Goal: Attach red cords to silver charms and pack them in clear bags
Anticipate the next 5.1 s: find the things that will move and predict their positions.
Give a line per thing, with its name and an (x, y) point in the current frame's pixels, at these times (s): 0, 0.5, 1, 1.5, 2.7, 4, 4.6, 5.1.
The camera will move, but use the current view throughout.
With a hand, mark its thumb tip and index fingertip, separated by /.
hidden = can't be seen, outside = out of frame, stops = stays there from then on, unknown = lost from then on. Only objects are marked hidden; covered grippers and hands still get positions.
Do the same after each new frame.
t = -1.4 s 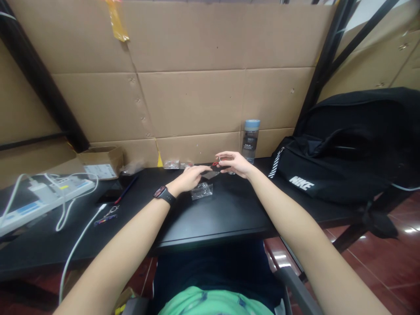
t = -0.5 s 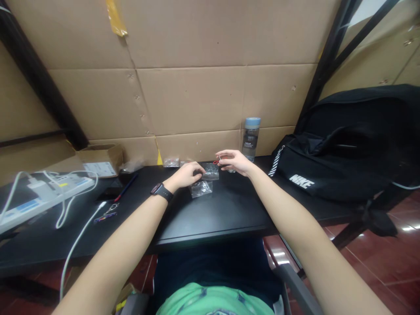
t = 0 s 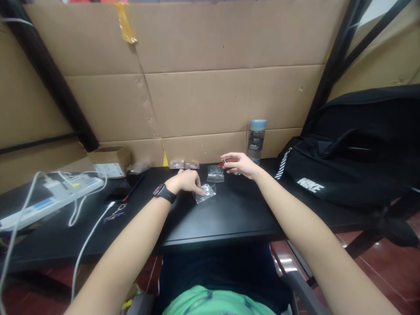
silver charm with red cord: (222, 164) (222, 163) (223, 163) (222, 163) (222, 165) (223, 173) (226, 172) (226, 175)
small clear plastic bag: (205, 192) (186, 183) (165, 174) (168, 175) hidden hidden hidden hidden
left hand: (205, 195)/(198, 189) (184, 176)/(188, 175) (163, 166)/(161, 165) (166, 182)/(168, 175) (150, 159)/(144, 151) (213, 190)/(217, 184) (215, 193)/(219, 184) (210, 183)/(214, 186)
right hand: (224, 165)/(221, 158) (223, 166)/(221, 159) (223, 166)/(221, 159) (223, 166)/(220, 159) (222, 168)/(219, 161) (221, 181)/(216, 174) (225, 180)/(219, 174) (226, 184)/(220, 176)

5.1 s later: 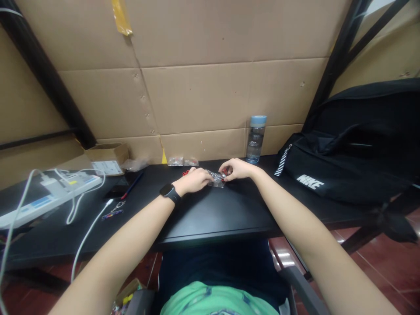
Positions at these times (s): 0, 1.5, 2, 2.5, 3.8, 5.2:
silver charm with red cord: (226, 172) (222, 178) (217, 178) (217, 180) (215, 180) (213, 182)
right hand: (226, 182)/(220, 174) (224, 186)/(219, 182) (218, 188)/(213, 179) (224, 186)/(214, 174) (220, 185)/(218, 179) (218, 185)/(212, 179)

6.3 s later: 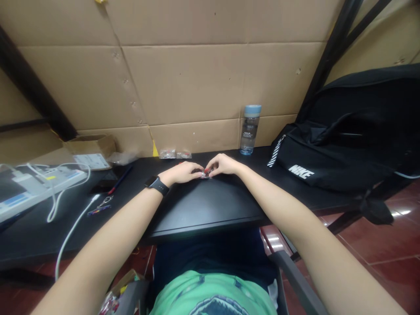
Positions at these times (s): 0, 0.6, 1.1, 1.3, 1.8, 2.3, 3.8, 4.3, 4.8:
silver charm with red cord: (206, 172) (203, 172) (203, 175) (203, 177) (203, 179) (204, 178) (211, 184) stops
small clear plastic bag: (204, 176) (204, 177) (197, 181) (198, 181) (200, 184) (201, 183) (214, 186) (213, 186) (211, 179)
left hand: (204, 175)/(205, 173) (204, 176)/(205, 173) (199, 171)/(204, 167) (198, 173)/(206, 171) (192, 172)/(203, 174) (192, 174)/(203, 176) (200, 186)/(211, 183) (197, 184)/(210, 183) (203, 177)/(204, 176)
right hand: (209, 178)/(205, 172) (206, 177)/(207, 174) (209, 173)/(206, 170) (217, 179)/(210, 176) (213, 176)/(210, 175) (212, 174)/(209, 174) (212, 174)/(210, 174) (213, 172)/(211, 171) (210, 161)/(207, 151)

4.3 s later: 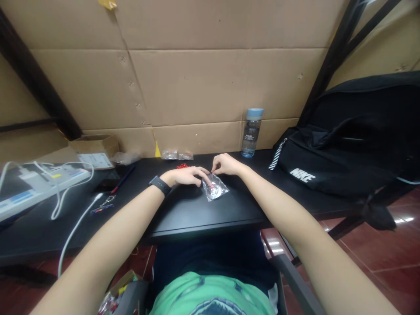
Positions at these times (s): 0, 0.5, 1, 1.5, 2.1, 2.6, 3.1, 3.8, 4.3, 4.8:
silver charm with red cord: (213, 186) (211, 184) (206, 180) (210, 169) (209, 172) (208, 169) (208, 169) (206, 169) (207, 173) (208, 174)
small clear plastic bag: (215, 187) (212, 180) (207, 174) (209, 163) (208, 166) (207, 164) (207, 165) (207, 170) (207, 174) (208, 174)
left hand: (199, 185)/(211, 185) (205, 179)/(206, 178) (203, 168)/(200, 155) (201, 161)/(198, 150) (206, 171)/(202, 158) (205, 170)/(201, 157) (204, 169)/(200, 157) (202, 166)/(200, 164) (196, 173)/(206, 173) (207, 180)/(209, 169)
right hand: (215, 174)/(212, 173) (212, 162)/(209, 152) (214, 174)/(207, 157) (214, 158)/(213, 145) (214, 170)/(209, 153) (211, 167)/(209, 156) (212, 168)/(207, 158) (213, 167)/(213, 165) (210, 174)/(211, 171) (214, 175)/(211, 172)

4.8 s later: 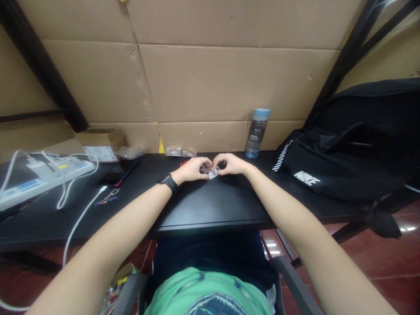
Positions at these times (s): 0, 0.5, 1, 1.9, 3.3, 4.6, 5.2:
left hand: (210, 178)/(213, 168) (207, 176)/(212, 171) (209, 176)/(210, 176) (212, 176)/(208, 175) (210, 176)/(216, 168) (210, 174)/(213, 170) (209, 175)/(211, 164)
right hand: (218, 174)/(215, 170) (222, 172)/(218, 173) (217, 176)/(218, 177) (215, 173)/(220, 177) (220, 178)/(217, 176) (217, 175)/(224, 176) (218, 174)/(219, 166)

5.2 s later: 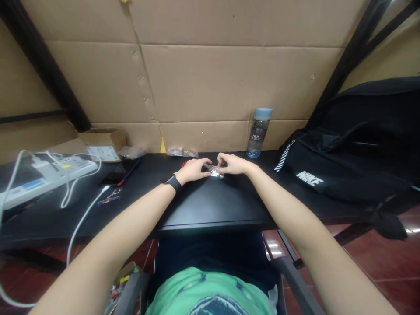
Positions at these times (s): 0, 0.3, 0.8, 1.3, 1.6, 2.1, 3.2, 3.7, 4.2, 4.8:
silver charm with red cord: (215, 171) (214, 170) (214, 166) (212, 166) (211, 167) (211, 167) (209, 169) (208, 167) (202, 154) hidden
small clear plastic bag: (215, 172) (215, 171) (215, 168) (213, 169) (212, 169) (212, 169) (208, 169) (206, 167) (202, 154) (192, 152)
left hand: (210, 174)/(213, 164) (210, 175)/(211, 162) (213, 169)/(213, 159) (211, 170)/(211, 160) (207, 170)/(211, 160) (207, 171)/(210, 160) (204, 165)/(204, 158) (204, 164)/(203, 156) unknown
right hand: (219, 174)/(221, 166) (220, 175)/(222, 165) (218, 169)/(220, 161) (220, 166)/(216, 162) (221, 166)/(216, 163) (220, 167)/(217, 163) (213, 176)/(209, 168) (209, 176)/(206, 164) (206, 162)/(203, 153) (191, 155)/(188, 148)

